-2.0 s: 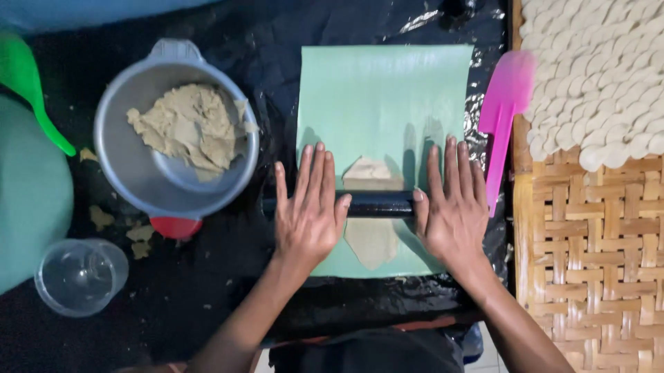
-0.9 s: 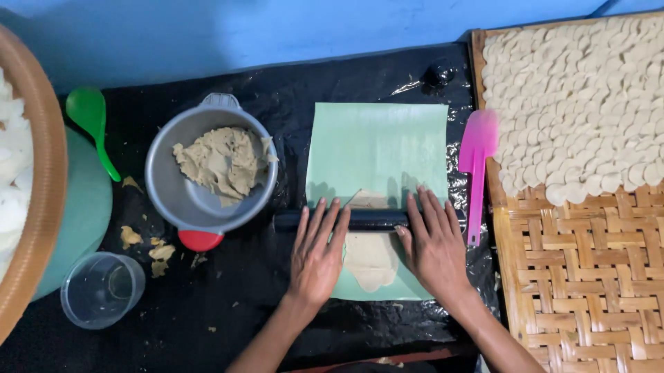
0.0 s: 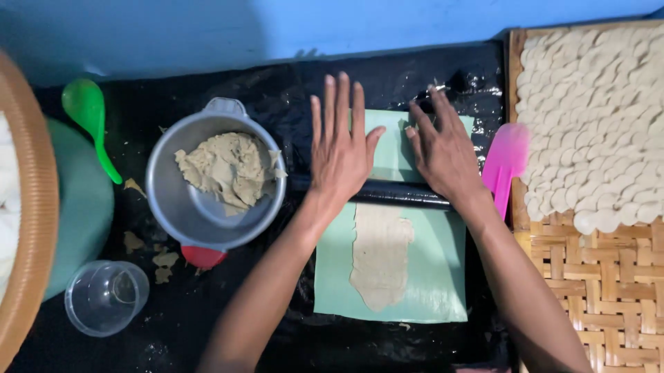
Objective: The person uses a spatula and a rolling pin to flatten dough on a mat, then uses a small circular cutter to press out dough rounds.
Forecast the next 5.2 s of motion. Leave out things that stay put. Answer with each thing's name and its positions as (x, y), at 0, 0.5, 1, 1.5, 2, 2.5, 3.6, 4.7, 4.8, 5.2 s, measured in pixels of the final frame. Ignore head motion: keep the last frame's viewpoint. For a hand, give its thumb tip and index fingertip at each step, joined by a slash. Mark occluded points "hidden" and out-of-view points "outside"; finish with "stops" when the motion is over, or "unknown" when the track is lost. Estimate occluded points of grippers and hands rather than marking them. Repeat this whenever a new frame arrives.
black rolling pin: (386, 193) (384, 211) (373, 248) (373, 201) (371, 242) (377, 213) (378, 169) (348, 154) stops
flat dough sheet: (381, 249) (382, 268) (372, 236) (367, 229) (369, 233) (371, 244) (375, 261) stops
left hand: (382, 127)/(350, 83) (367, 227)/(365, 188) (365, 264)/(350, 222) (373, 165)/(351, 120) (355, 262)/(339, 225) (370, 192)/(348, 150) (359, 198)/(343, 168) (344, 181)/(317, 163) stops
right hand: (411, 131)/(414, 104) (415, 145)/(421, 118) (413, 257)/(422, 219) (408, 159)/(423, 125) (400, 251)/(429, 206) (399, 191)/(410, 153) (451, 152)/(458, 146) (420, 189)/(416, 182) (414, 189)/(412, 182) (429, 182)/(426, 189)

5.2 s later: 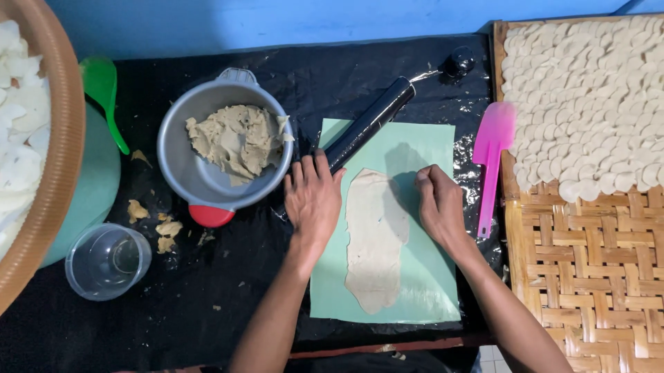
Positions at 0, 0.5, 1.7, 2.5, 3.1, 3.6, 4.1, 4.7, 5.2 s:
pink spatula: (492, 163) (492, 163) (493, 161) (365, 202) (371, 232) (354, 232) (357, 235) (367, 239) (355, 236)
left hand: (344, 171)/(318, 152) (344, 172)/(317, 153) (346, 178)/(320, 147) (376, 212)/(375, 204) (364, 239)/(364, 233) (357, 232)/(353, 231) (358, 238)/(352, 232) (367, 245)/(361, 235) (363, 236)/(352, 225)
right hand: (423, 174)/(420, 181) (398, 180)/(397, 176) (450, 180)/(462, 154) (392, 239)/(397, 208) (403, 242)/(387, 211) (421, 217)/(404, 192) (420, 238)/(421, 197) (439, 219)/(418, 202) (441, 222)/(438, 199)

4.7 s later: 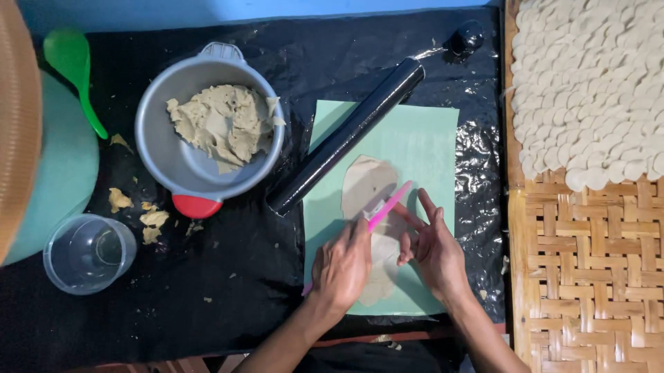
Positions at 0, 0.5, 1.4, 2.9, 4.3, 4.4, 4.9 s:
black rolling pin: (345, 137) (345, 137) (350, 147) (393, 154) (394, 133) (394, 130) (391, 144)
pink spatula: (367, 228) (356, 224) (539, 173) (549, 164) stops
light green mat: (381, 208) (381, 208) (381, 208) (381, 208) (381, 208) (381, 208) (399, 220)
left hand: (367, 234)/(362, 223) (364, 225)/(352, 213) (354, 173)/(335, 132) (393, 112)/(380, 83) (384, 95)/(353, 60) (382, 82)/(353, 53) (382, 167)/(375, 132)
right hand: (444, 208)/(421, 190) (446, 211)/(442, 187) (545, 191)/(560, 175) (405, 112)/(419, 106) (417, 95)/(425, 60) (420, 83)/(428, 59) (412, 116)/(415, 110)

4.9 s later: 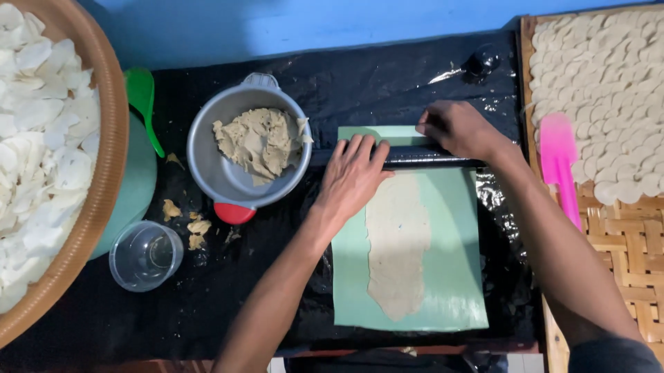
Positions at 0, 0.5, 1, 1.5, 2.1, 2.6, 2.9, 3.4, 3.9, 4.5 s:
black rolling pin: (400, 156) (396, 145) (396, 168) (397, 168) (391, 198) (392, 222) (389, 250) (321, 177) (302, 196) (302, 196)
pink spatula: (563, 176) (563, 176) (563, 176) (563, 176) (563, 176) (563, 176) (563, 176) (550, 186) (524, 173) (212, 205)
light green mat: (408, 228) (402, 194) stops
left hand: (391, 177)/(384, 145) (393, 125)/(374, 93) (385, 206)/(367, 162) (392, 152)/(369, 113) (380, 235)/(366, 200) (374, 248)/(361, 204) (351, 269)/(359, 242) (313, 221)/(289, 207) (359, 223)/(342, 199) (218, 194)/(218, 199)
right hand: (421, 131)/(425, 126) (419, 99)/(445, 64) (417, 190)/(441, 153) (425, 148)/(448, 116) (423, 231)/(445, 197) (421, 254)/(444, 222) (419, 296)/(435, 265) (539, 233)/(563, 223) (530, 224)/(538, 215) (310, 184)/(324, 156)

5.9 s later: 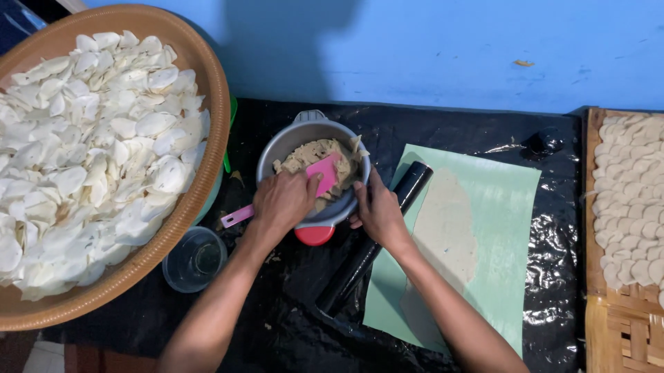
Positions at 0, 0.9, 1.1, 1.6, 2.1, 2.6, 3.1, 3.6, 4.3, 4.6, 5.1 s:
black rolling pin: (373, 238) (373, 238) (373, 238) (373, 238) (373, 238) (373, 238) (373, 238) (373, 238) (373, 238) (404, 224) (450, 270)
pink spatula: (290, 190) (287, 205) (289, 216) (386, 273) (404, 292) (401, 289) (403, 301) (395, 300) (298, 189) stops
light green mat: (456, 252) (456, 252) (456, 252) (456, 252) (442, 223) (429, 224) stops
small lump of dough: hidden hidden (341, 192) (423, 246) (466, 278) (461, 284) (458, 286) (459, 291) (457, 286) stops
left hand: (319, 176)/(305, 186) (322, 195)/(312, 200) (318, 200)/(304, 213) (390, 274)/(387, 272) (398, 311)/(431, 272) (402, 296)/(426, 270) (416, 319)/(438, 283) (397, 312)/(433, 287) (325, 197)/(321, 179) (383, 246)/(368, 218) (412, 292)/(416, 259)
right hand: (356, 184)/(363, 163) (368, 182)/(365, 165) (389, 213)/(392, 189) (469, 372)/(517, 336) (483, 338)/(516, 289) (455, 343)/(505, 298) (450, 338)/(505, 295) (447, 336)/(505, 297) (449, 340)/(506, 300) (448, 336)/(507, 300) (496, 329)/(535, 305)

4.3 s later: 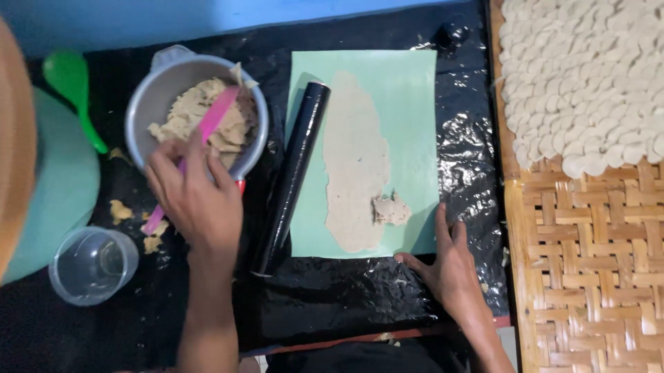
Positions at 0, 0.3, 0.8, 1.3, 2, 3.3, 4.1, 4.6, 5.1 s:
black rolling pin: (290, 179) (292, 171) (363, 205) (374, 203) (381, 241) (387, 231) (388, 184) (379, 184) (375, 196)
left hand: (214, 155)/(199, 134) (306, 189)/(279, 163) (346, 229)/(340, 194) (365, 216)/(373, 177) (358, 266)/(365, 235) (356, 247)/(371, 219) (389, 175)/(369, 133) (379, 146)/(366, 122) (377, 217)/(378, 182)
right hand: (398, 258)/(446, 204) (397, 255)/(447, 204) (435, 239)/(468, 205) (419, 181)/(435, 148) (434, 273)/(439, 237) (429, 254)/(439, 214) (419, 166)/(424, 134) (442, 106)/(457, 83) (442, 169)/(446, 154)

